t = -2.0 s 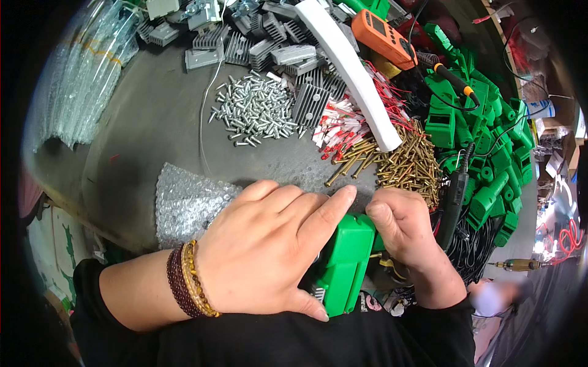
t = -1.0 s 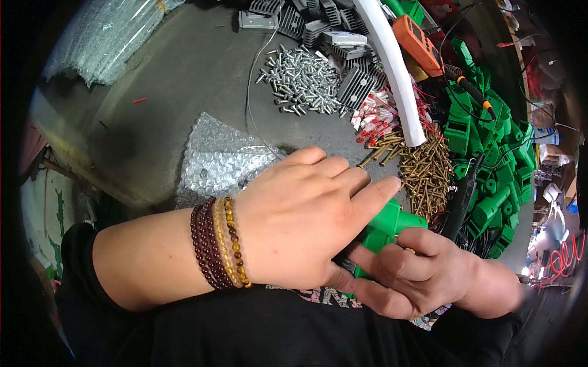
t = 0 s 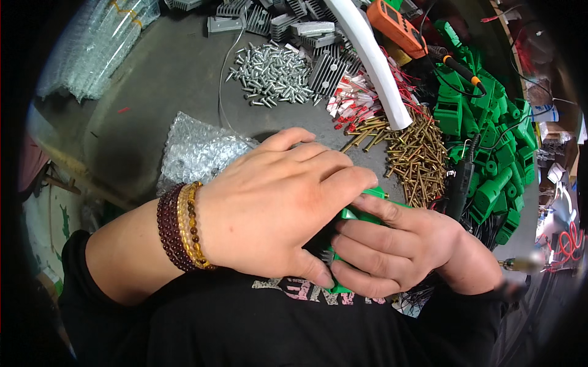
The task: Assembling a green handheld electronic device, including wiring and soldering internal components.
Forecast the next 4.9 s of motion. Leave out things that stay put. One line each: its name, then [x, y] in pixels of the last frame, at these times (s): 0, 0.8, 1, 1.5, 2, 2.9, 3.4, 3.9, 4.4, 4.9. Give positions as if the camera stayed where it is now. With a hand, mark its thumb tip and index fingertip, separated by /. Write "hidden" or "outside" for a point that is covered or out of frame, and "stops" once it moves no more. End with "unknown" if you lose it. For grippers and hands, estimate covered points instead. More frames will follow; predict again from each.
green handheld device with bubble-wrapped plate: [360, 213] [378, 210] [381, 212] [398, 203] [392, 217] [383, 181] [386, 189] [393, 191] [388, 194] [385, 197]
yellow-and-black needle-nose pliers: [403, 257] [403, 257] [403, 257] hidden hidden [423, 238] [414, 243] [404, 263] [414, 275] [440, 230]
left hand: [318, 278]/[369, 180] [358, 260]/[366, 139] [372, 258]/[363, 130] [367, 239]/[418, 156] [331, 260]/[353, 159] [381, 184]/[366, 124] [387, 196]/[367, 128] [383, 225]/[376, 136] unknown
right hand: [351, 265]/[343, 262] [377, 222]/[390, 197] [370, 242]/[389, 180] [396, 253]/[404, 213] [418, 228]/[407, 199] [421, 287]/[420, 272] [421, 282]/[413, 265] [396, 305]/[392, 288] [413, 335]/[404, 312] [452, 258]/[454, 239]

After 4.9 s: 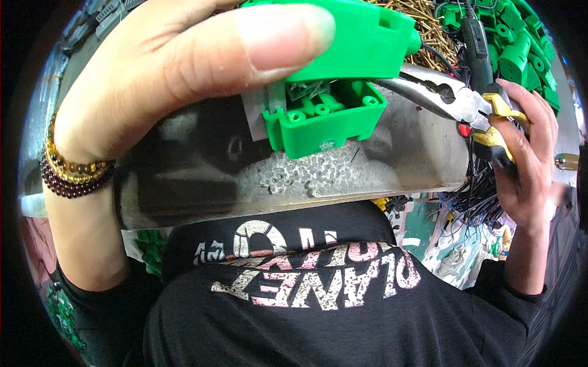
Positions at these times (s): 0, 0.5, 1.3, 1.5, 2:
green handheld device with bubble-wrapped plate: [340, 60] [314, 36] [304, 47] [298, 58] [305, 54]
yellow-and-black needle-nose pliers: [473, 110] [448, 116] [466, 132] [477, 128] [465, 124]
left hand: [204, 51]/outside outside/[215, 3] [269, 125]/outside [261, 201]/[267, 4] [272, 180]/outside
right hand: [503, 149]/[497, 117] [469, 156]/[462, 131] [507, 174]/[498, 133] [535, 164]/[526, 118] [509, 178]/[490, 137]

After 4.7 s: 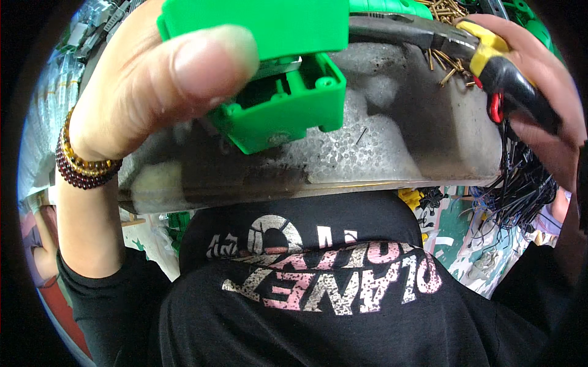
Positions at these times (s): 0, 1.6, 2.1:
green handheld device with bubble-wrapped plate: [280, 37] [281, 15] [267, 42]
yellow-and-black needle-nose pliers: [464, 48] [462, 123] [494, 149]
left hand: [188, 58]/outside [262, 162]/outside [231, 164]/outside
right hand: [552, 135]/[546, 113] [503, 199]/[497, 152] [538, 177]/[536, 123]

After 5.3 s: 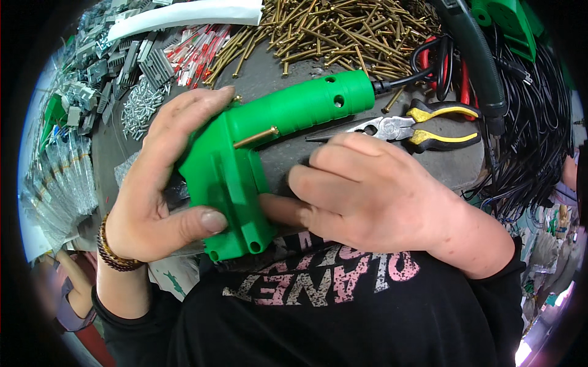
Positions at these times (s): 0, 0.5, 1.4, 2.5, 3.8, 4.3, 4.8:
green handheld device with bubble-wrapped plate: [221, 165] [190, 161] [216, 183] [204, 157] [190, 162] stops
black electric screwdriver: [478, 57] [478, 57] [478, 57] [462, 29] [549, 222] [541, 259] [509, 324]
left hand: [223, 251]/[214, 100] [226, 165]/[233, 91] [233, 122]/[222, 125] [215, 157]/[217, 129] [167, 102]/[161, 98] [166, 91]/[166, 93] [165, 88]/[166, 88]
right hand: [308, 213]/[316, 207] [280, 307]/[246, 288] unknown

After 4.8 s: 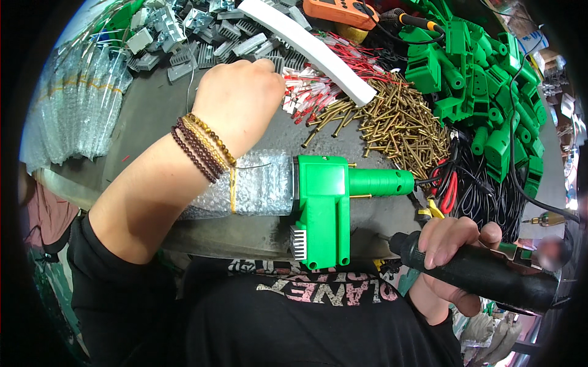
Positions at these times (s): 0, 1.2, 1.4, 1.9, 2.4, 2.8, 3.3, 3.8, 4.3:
green handheld device with bubble-wrapped plate: [317, 191] [317, 191] [317, 191] [332, 189] [339, 194] [333, 194] [331, 199] [338, 188] [327, 186]
black electric screwdriver: [478, 271] [479, 269] [484, 297] [441, 315] [414, 317] [387, 347] [360, 332] [483, 199] [433, 65]
left hand: [261, 95]/[259, 96] [329, 278]/[339, 263] [327, 257]/[341, 194] [324, 173]/[308, 158] [329, 170]/[308, 165] [331, 164]/[306, 166] [332, 164]/[303, 167] [323, 169]/[309, 162] [326, 197]/[317, 166]
right hand: [459, 332]/[493, 222] [464, 331]/[491, 228] [506, 319]/[503, 301] [502, 325]/[469, 311] [473, 350]/[446, 324] outside [431, 366]/[403, 363] unknown

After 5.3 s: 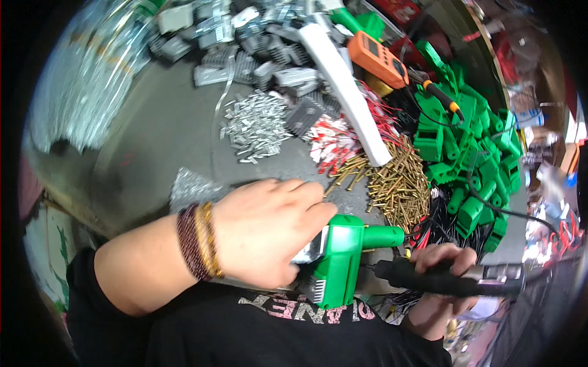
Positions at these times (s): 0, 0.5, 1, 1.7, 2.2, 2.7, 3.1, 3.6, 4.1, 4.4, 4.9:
green handheld device with bubble-wrapped plate: [338, 243] [325, 243] [322, 243] [325, 241] [329, 241] stops
black electric screwdriver: [446, 278] [425, 258] [425, 260] [420, 256] [416, 257] [412, 258] [412, 258] [413, 261] [410, 263] stops
left hand: [298, 258]/[327, 214] [284, 258]/[320, 210] [282, 260]/[319, 211] [289, 262]/[328, 209] [293, 260]/[326, 210] [294, 256]/[328, 209] [293, 254]/[317, 217] [301, 257]/[323, 218] [297, 258]/[324, 219] [295, 259]/[328, 218] [286, 263]/[313, 206]
right hand: [470, 308]/[471, 267] [454, 264]/[452, 240] [453, 266]/[451, 245] [454, 263]/[451, 240] [450, 267]/[445, 245] [447, 268]/[443, 250] [446, 270]/[449, 240] [444, 273]/[442, 254] [438, 277]/[439, 257] [441, 276]/[443, 251] [440, 276]/[440, 250]

